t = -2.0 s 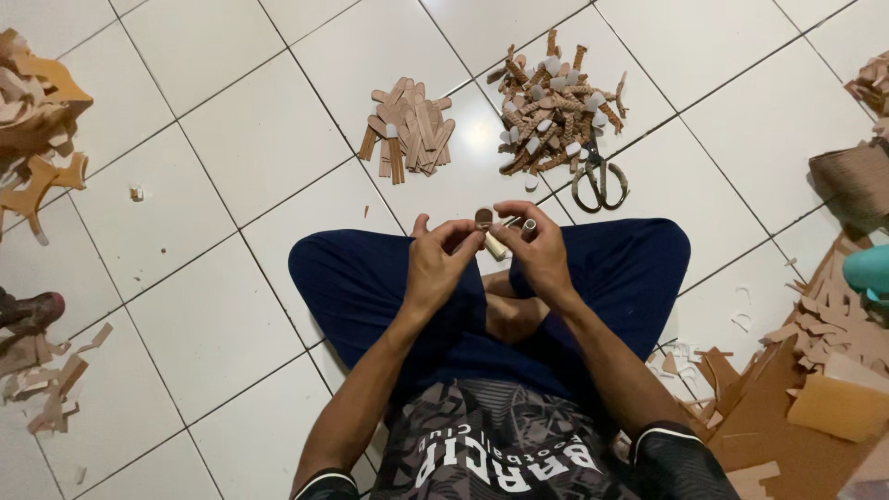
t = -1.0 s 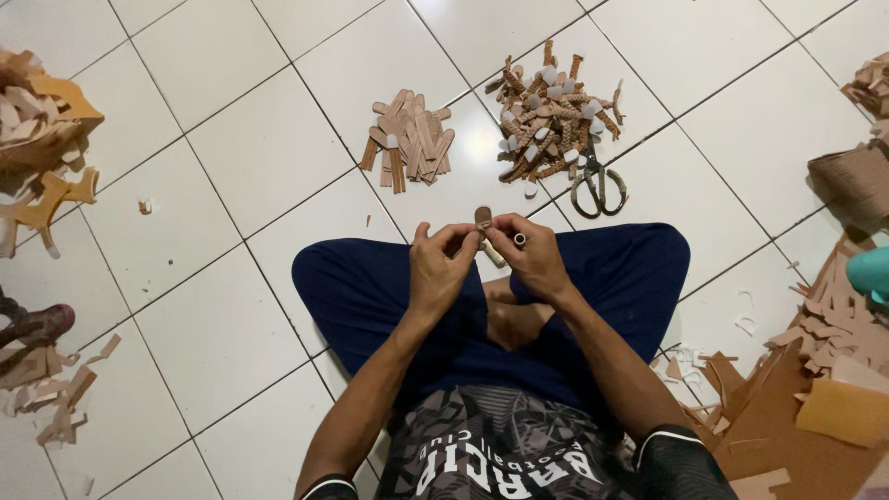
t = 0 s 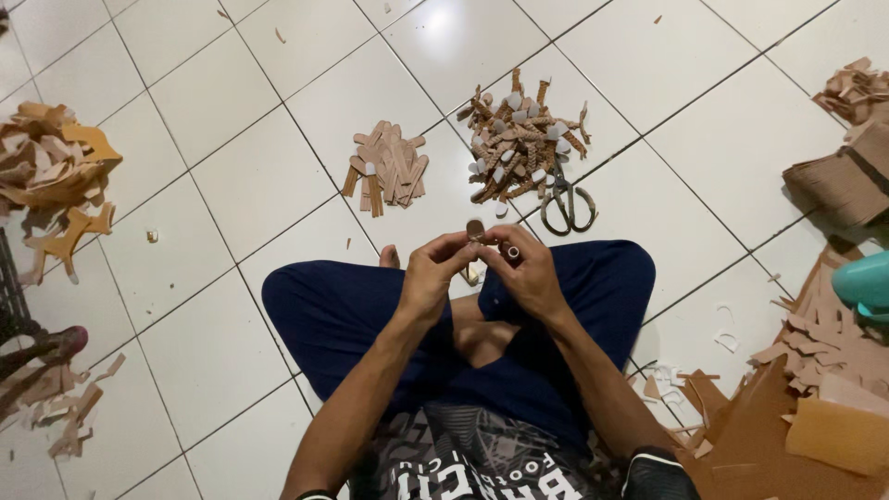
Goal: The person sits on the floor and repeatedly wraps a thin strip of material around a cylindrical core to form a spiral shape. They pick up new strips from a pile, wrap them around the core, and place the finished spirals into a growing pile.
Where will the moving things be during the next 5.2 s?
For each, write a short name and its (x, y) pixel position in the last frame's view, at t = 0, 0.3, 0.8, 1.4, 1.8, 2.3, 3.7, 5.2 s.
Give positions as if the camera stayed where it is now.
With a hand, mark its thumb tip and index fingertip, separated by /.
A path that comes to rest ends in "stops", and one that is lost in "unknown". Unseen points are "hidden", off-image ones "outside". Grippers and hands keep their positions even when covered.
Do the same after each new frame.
tan leather strip with rounded tip: (475, 237) (475, 240) (460, 247) (432, 245) (434, 244) (413, 238) (435, 243) (443, 244)
dark thread spool with white core: (511, 251) (512, 251) (496, 258) (465, 250) (475, 256) (494, 250) (480, 256) (486, 257)
left hand: (474, 251)/(479, 237) (474, 255)/(472, 240) (461, 262)/(457, 258) (430, 255)/(424, 250) (434, 260)/(435, 258) (413, 245)/(420, 242) (429, 257)/(429, 253) (444, 260)/(445, 253)
right hand: (483, 249)/(483, 238) (484, 248)/(483, 239) (467, 258)/(463, 252) (441, 249)/(439, 264) (446, 247)/(441, 253) (458, 245)/(462, 235) (444, 255)/(444, 254) (455, 254)/(454, 249)

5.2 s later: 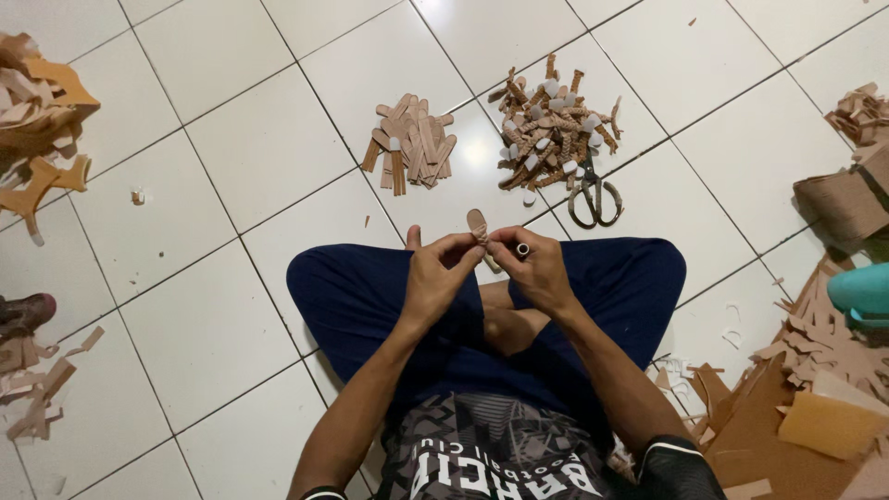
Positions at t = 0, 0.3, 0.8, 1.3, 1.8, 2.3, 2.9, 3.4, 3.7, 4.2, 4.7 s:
tan leather strip with rounded tip: (479, 233) (475, 232) (478, 230) (466, 232) (463, 222) (470, 226) (472, 231) (475, 232) (469, 226) stops
dark thread spool with white core: (522, 250) (519, 252) (511, 239) (519, 236) (505, 243) (506, 245) (505, 247) (513, 249) (512, 250) (516, 249) (512, 243)
left hand: (483, 250)/(481, 243) (477, 251)/(472, 246) (474, 240)/(469, 237) (470, 247)/(469, 244) (464, 234)/(464, 235) (468, 236)/(466, 238) (470, 241)/(470, 245) (472, 248)/(468, 236) (468, 241)/(471, 231) stops
right hand: (491, 245)/(488, 239) (488, 244)/(482, 235) (480, 239)/(472, 243) (485, 236)/(483, 227) (476, 234)/(468, 229) (478, 239)/(474, 234) (483, 244)/(489, 237) (484, 242)/(482, 243) (480, 247)/(478, 239) (485, 242)/(484, 231) (481, 235)/(475, 237)

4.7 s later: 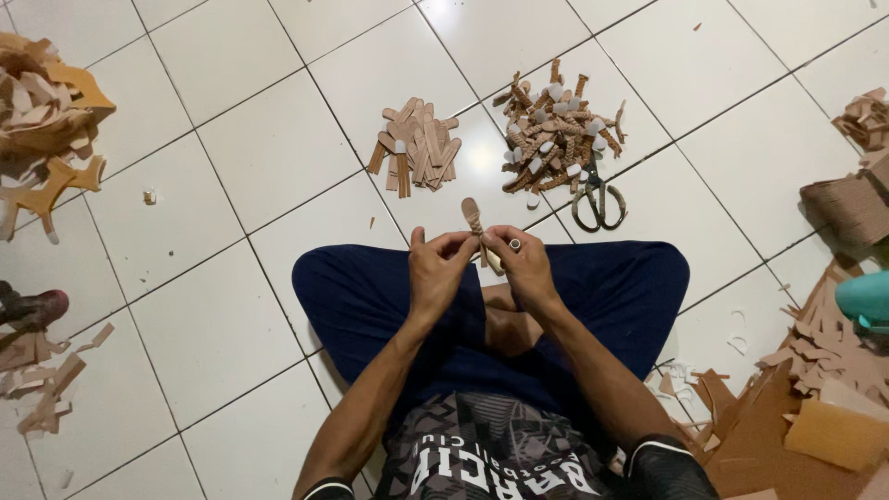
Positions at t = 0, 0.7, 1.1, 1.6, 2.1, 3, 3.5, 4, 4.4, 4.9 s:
left hand: (477, 239)/(474, 235) (476, 241)/(475, 238) (463, 240)/(463, 237) (473, 244)/(470, 246) (469, 250)/(475, 258) (475, 249)/(470, 246) (477, 244)/(471, 245) (477, 249)/(474, 249) (483, 245)/(481, 243) (478, 245)/(480, 241)
right hand: (485, 236)/(479, 238) (488, 221)/(481, 216) (477, 240)/(477, 235) (483, 244)/(480, 244) (480, 251)/(487, 245) (484, 248)/(482, 242) (480, 241)/(475, 249) (486, 240)/(484, 242) (490, 235)/(484, 240) (485, 235)/(478, 230)

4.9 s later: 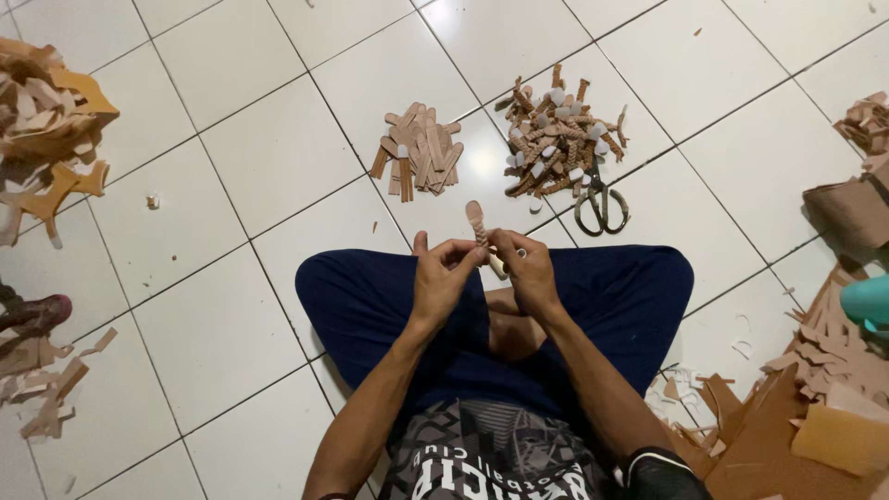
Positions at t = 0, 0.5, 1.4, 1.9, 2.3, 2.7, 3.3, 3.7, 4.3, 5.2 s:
dark thread spool with white core: (521, 253) (516, 262) (517, 267) (510, 276) (522, 269) (524, 272) (532, 264) (529, 263) stops
left hand: (481, 250)/(483, 246) (476, 254)/(474, 254) (479, 259)/(480, 256) (476, 261)/(484, 268) (483, 263)/(485, 261) (478, 265)/(479, 255) (487, 262)/(483, 257) (485, 268)/(481, 264) (484, 256)/(487, 254) (486, 261)/(484, 262)
right hand: (488, 240)/(481, 235) (485, 254)/(484, 250) (489, 255)/(491, 254) (486, 263)/(494, 256) (491, 259)/(488, 260) (490, 270)/(487, 261) (497, 257)/(495, 249) (499, 261)/(499, 257) (495, 251)/(489, 246) (494, 260)/(491, 259)

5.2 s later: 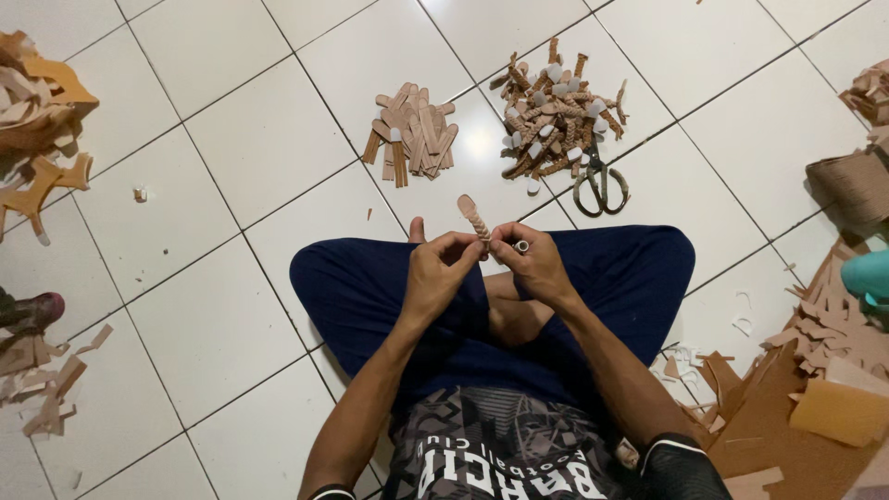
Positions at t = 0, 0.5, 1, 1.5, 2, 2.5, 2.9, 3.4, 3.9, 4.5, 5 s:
tan leather strip with rounded tip: (476, 222) (474, 223) (474, 224) (484, 250) (508, 265) (502, 258) (445, 230) (443, 207) (486, 242) (491, 246) (461, 234)
dark thread spool with white core: (521, 246) (521, 251) (527, 249) (522, 256) (565, 214) (519, 236) (524, 254) (544, 265) (529, 276) (532, 243) (511, 241)
left hand: (483, 247)/(481, 248) (483, 244)/(489, 245) (489, 249)/(479, 251) (490, 262)/(486, 249) (512, 266)/(516, 264) (497, 262)/(495, 253) (463, 223)/(470, 217) (446, 212)/(452, 210) (489, 257)/(487, 248) (485, 257)/(484, 245) (473, 241)/(473, 233)
right hand: (492, 244)/(488, 244) (493, 237)/(498, 230) (495, 238)/(494, 233) (493, 255)/(497, 244) (540, 194)/(521, 215) (502, 241)/(502, 230) (498, 247)/(497, 238) (514, 257)/(514, 248) (501, 272)/(498, 265) (496, 241)/(489, 234) (485, 260)/(497, 251)

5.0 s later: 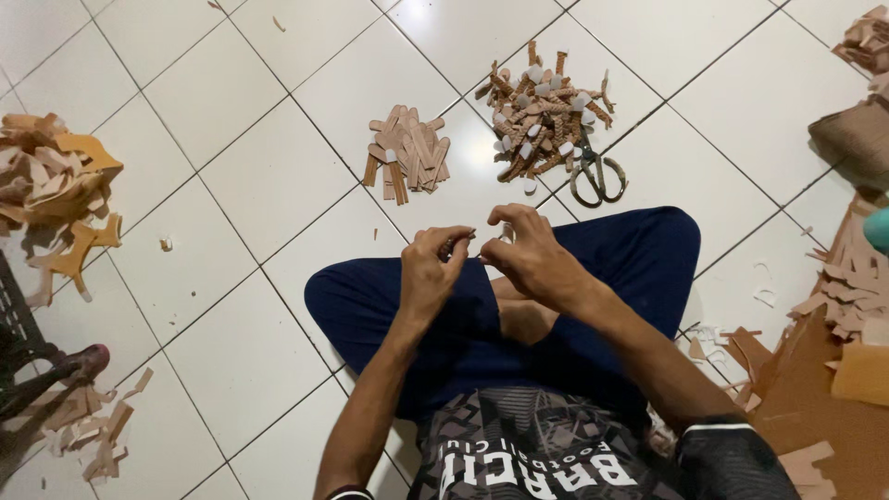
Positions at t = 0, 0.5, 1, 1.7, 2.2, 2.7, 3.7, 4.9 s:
tan leather strip with rounded tip: (461, 239) (478, 231) (472, 238) (450, 218) (461, 225) (467, 252) hidden hidden
dark thread spool with white core: (506, 239) (523, 224) (517, 226) (507, 229) (540, 223) (515, 237) (530, 226) (535, 222)
tan leather strip with rounded tip: hidden hidden hidden hidden hidden hidden (401, 196) (509, 228)
left hand: (473, 245)/(473, 237) (483, 239)/(453, 196) (485, 245)/(466, 192) (456, 226)/(432, 198) (467, 232)/(454, 227) (472, 252)/(456, 221) (413, 187)/(401, 178) (511, 254)/(502, 244)
right hand: (483, 260)/(494, 250) (512, 229)/(508, 223) (501, 241)/(490, 220) (504, 239)/(491, 232) (515, 232)/(503, 214) (496, 250)/(488, 239) (528, 210)/(523, 223) (513, 220)/(510, 221)

